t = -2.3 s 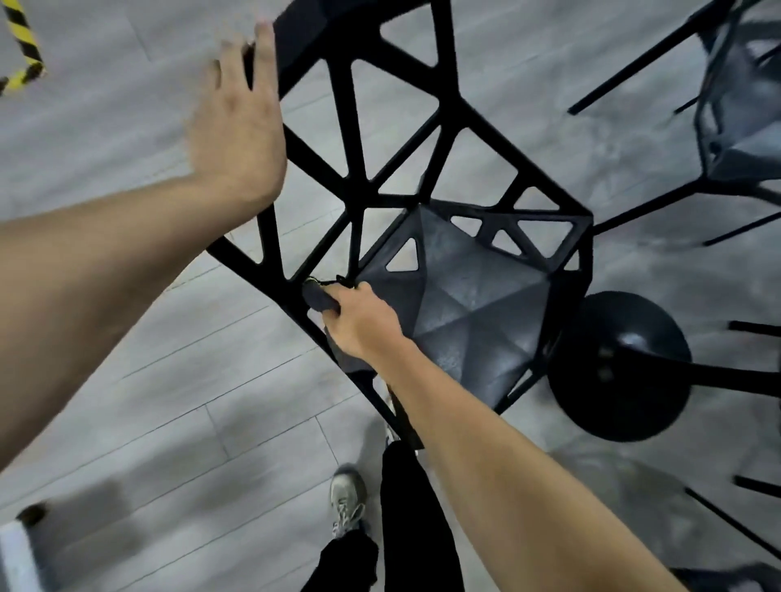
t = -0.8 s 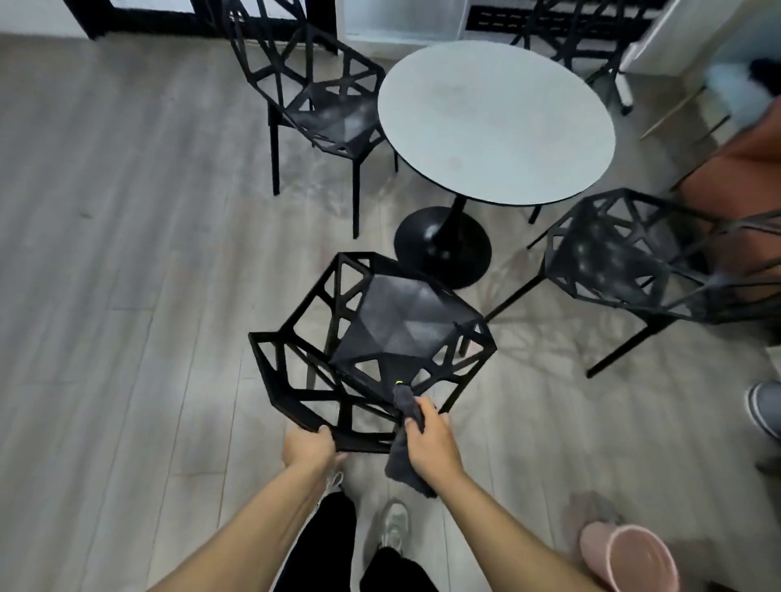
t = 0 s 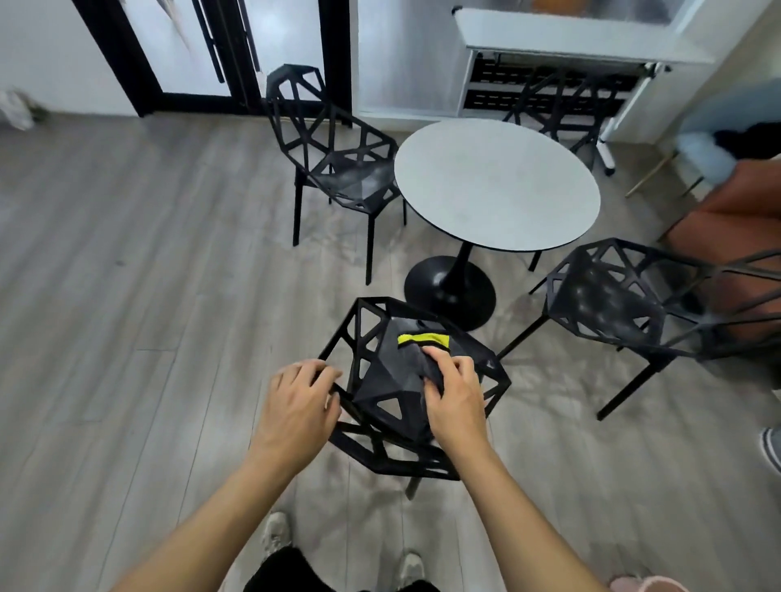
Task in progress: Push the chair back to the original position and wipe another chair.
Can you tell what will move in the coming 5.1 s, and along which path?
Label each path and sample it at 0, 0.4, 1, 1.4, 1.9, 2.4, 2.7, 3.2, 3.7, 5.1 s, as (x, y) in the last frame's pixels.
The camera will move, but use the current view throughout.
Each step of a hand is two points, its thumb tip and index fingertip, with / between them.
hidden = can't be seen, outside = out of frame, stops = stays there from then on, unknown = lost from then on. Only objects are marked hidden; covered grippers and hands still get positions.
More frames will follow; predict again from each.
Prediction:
gray and yellow cloth: (427, 356) (323, 279) (274, 150) (269, 99) (279, 83) (298, 80) (311, 73) (302, 63) (271, 72) (269, 101)
left hand: (331, 393)/(336, 379) (218, 306)/(230, 287) (196, 155)/(207, 152) (206, 96)/(214, 93) (232, 74)/(240, 69) (259, 71)/(259, 75) (269, 78)/(264, 67) (268, 86)/(269, 74) stops
right hand: (427, 380)/(425, 349) (329, 303)/(328, 271) (286, 174)/(280, 144) (278, 118)/(273, 93) (283, 95)/(280, 72) (303, 84)/(303, 72) (315, 74)/(317, 65) (306, 65)/(305, 58) (277, 84)/(273, 69) (269, 104)/(272, 97)

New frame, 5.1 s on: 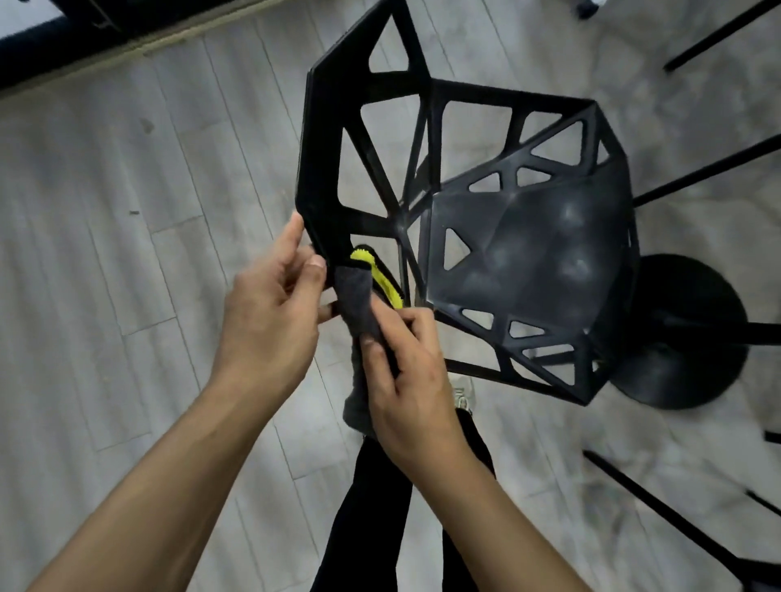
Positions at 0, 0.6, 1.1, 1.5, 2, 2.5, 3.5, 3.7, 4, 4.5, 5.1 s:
gray and yellow cloth: (364, 317) (381, 330) (368, 265) (411, 350) (386, 308) (402, 314) (408, 217) (410, 225) (380, 182) (375, 137) (406, 61)
left hand: (315, 258)/(297, 203) (334, 271)/(308, 205) (327, 252)/(322, 212) (329, 251)/(323, 214) (319, 234)/(271, 184) (315, 234)/(268, 183) (312, 106)/(304, 39) (317, 100)/(303, 26) (318, 103)/(315, 37) (313, 104)/(317, 35) (315, 112)/(314, 34)
right hand: (373, 338)/(362, 289) (394, 340)/(387, 297) (364, 261)/(362, 259) (400, 315)/(399, 330) (400, 322)/(382, 304) (412, 334)/(391, 316) (413, 227)/(414, 203) (420, 229)/(413, 224) (384, 190)/(387, 159) (376, 154)/(380, 114) (403, 69)/(414, 33)

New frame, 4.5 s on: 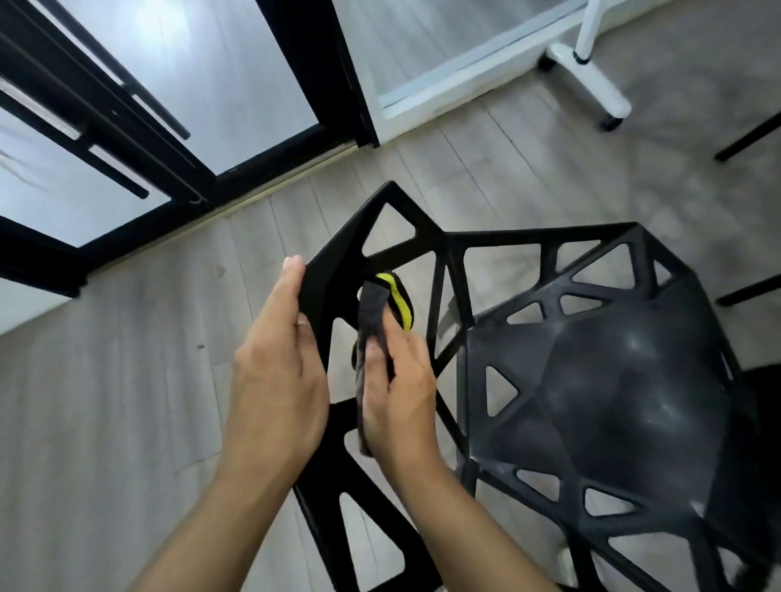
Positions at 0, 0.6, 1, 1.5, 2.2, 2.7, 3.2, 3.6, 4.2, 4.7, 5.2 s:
gray and yellow cloth: (376, 320) (408, 237) (431, 272) (428, 293) (620, 329) (620, 253) (692, 330) (641, 360) (474, 316) (519, 281) (461, 328)
black lattice chair: (506, 391) (506, 391) (506, 391) (506, 391) (506, 391) (479, 350) (503, 371) (512, 391) stops
left hand: (297, 316)/(300, 252) (300, 322)/(298, 252) (305, 322)/(304, 257) (313, 290)/(299, 230) (503, 439)/(508, 404) (534, 534)/(520, 512) (466, 535)/(454, 505) (435, 423)/(419, 379) (428, 393)/(414, 352) (436, 451)/(421, 397) (417, 469)/(406, 422)
right hand: (378, 338)/(381, 295) (404, 246)/(414, 212) (458, 260)/(454, 243) (442, 281)/(436, 265) (613, 276)/(607, 288) (583, 224)/(588, 214) (693, 286)/(696, 291) (654, 327)/(663, 310) (478, 322)/(480, 303) (521, 293)/(527, 274) (460, 344)/(456, 330)

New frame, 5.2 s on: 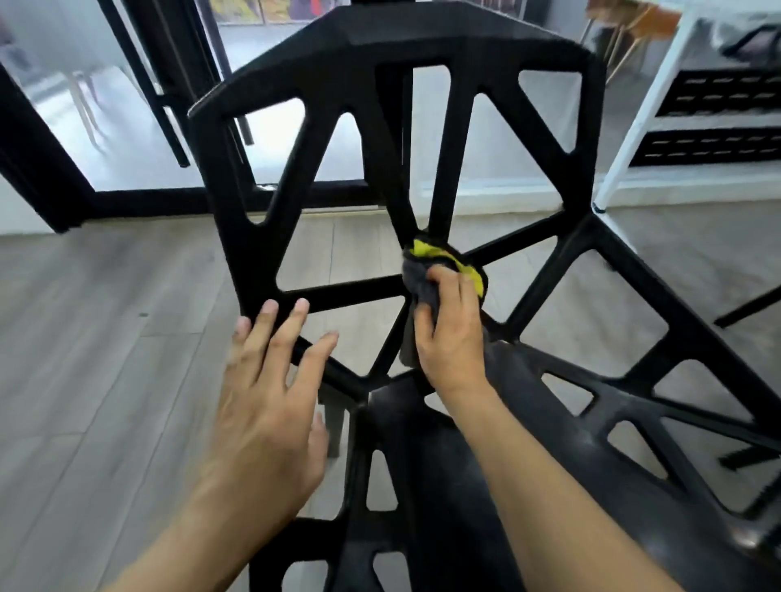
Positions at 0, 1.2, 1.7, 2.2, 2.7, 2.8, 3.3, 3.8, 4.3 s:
gray and yellow cloth: (433, 278) (304, 283) (287, 320) (295, 345) (347, 410) (323, 394) (355, 430) (368, 438) (389, 434)
left hand: (308, 423)/(324, 340) (283, 381)/(296, 310) (223, 381)/(244, 344) (229, 374)/(251, 347) (229, 374)/(247, 343) (228, 375)/(246, 341) (225, 377)/(251, 346) stops
right hand: (425, 301)/(426, 276) (298, 291)/(287, 270) (289, 267)/(289, 278) (302, 350)/(299, 310) (366, 399)/(355, 372) (333, 383)/(321, 356) (381, 403)/(368, 392) (383, 403)/(377, 399) (393, 401)/(389, 402)

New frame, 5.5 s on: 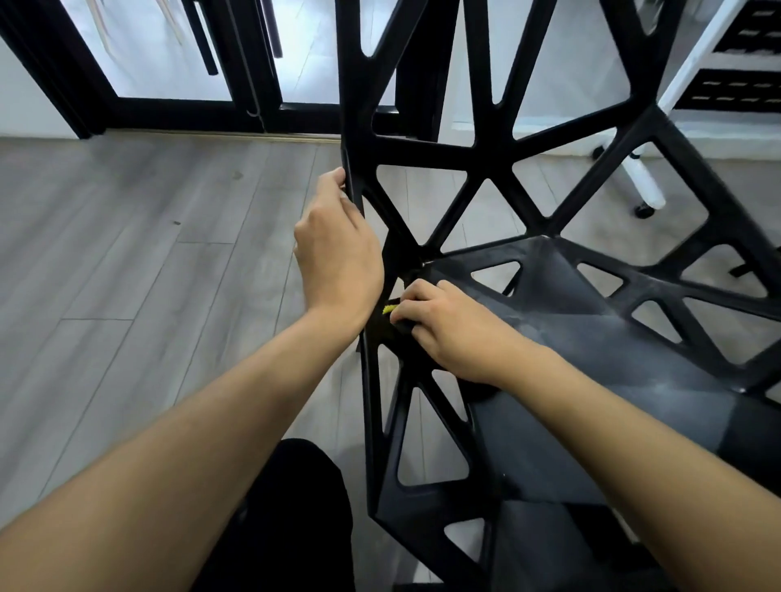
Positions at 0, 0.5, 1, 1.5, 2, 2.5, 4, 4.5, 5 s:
gray and yellow cloth: (400, 320) (409, 300) (412, 338) (441, 271) (444, 305) (453, 299) (537, 296) (532, 271) (498, 287)
left hand: (333, 191)/(341, 170) (331, 187)/(346, 170) (359, 190)/(352, 142) (361, 201)/(384, 166) (361, 201)/(386, 170) (354, 201)/(387, 179) (365, 208)/(394, 203) (368, 208)/(400, 206) (368, 208)/(400, 207)
right hand: (414, 322)/(393, 318) (422, 304)/(408, 294) (429, 286)/(419, 269) (442, 277)/(432, 259) (449, 284)/(442, 277) (442, 256)/(427, 250) (549, 251)/(535, 255) (549, 233)/(544, 235) (518, 245)/(512, 243)

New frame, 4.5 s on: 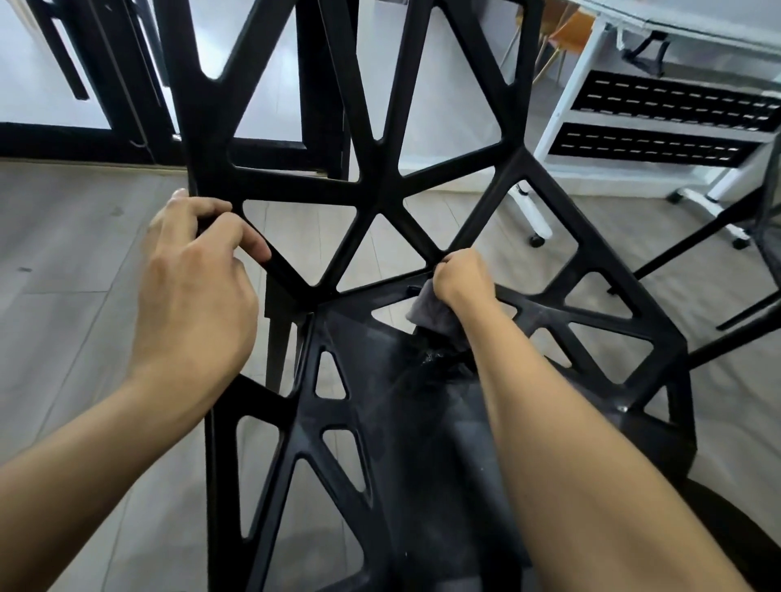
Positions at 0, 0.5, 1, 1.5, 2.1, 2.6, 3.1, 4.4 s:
gray and yellow cloth: (433, 311) (399, 332) (438, 308) (513, 288) (471, 332) (478, 292) (463, 283) (374, 334)
left hand: (215, 263)/(259, 259) (214, 264)/(260, 260) (215, 258)/(256, 259) (224, 256)/(256, 256) (277, 284)/(275, 275) (369, 400)/(346, 308) (345, 382)/(326, 286) (301, 296)/(314, 264)
right hand: (445, 273)/(441, 275) (415, 288)/(410, 284) (426, 299)/(433, 279) (519, 311)/(509, 286) (488, 361)/(465, 334) (470, 306)/(470, 283) (460, 299)/(462, 277) (335, 339)/(321, 318)

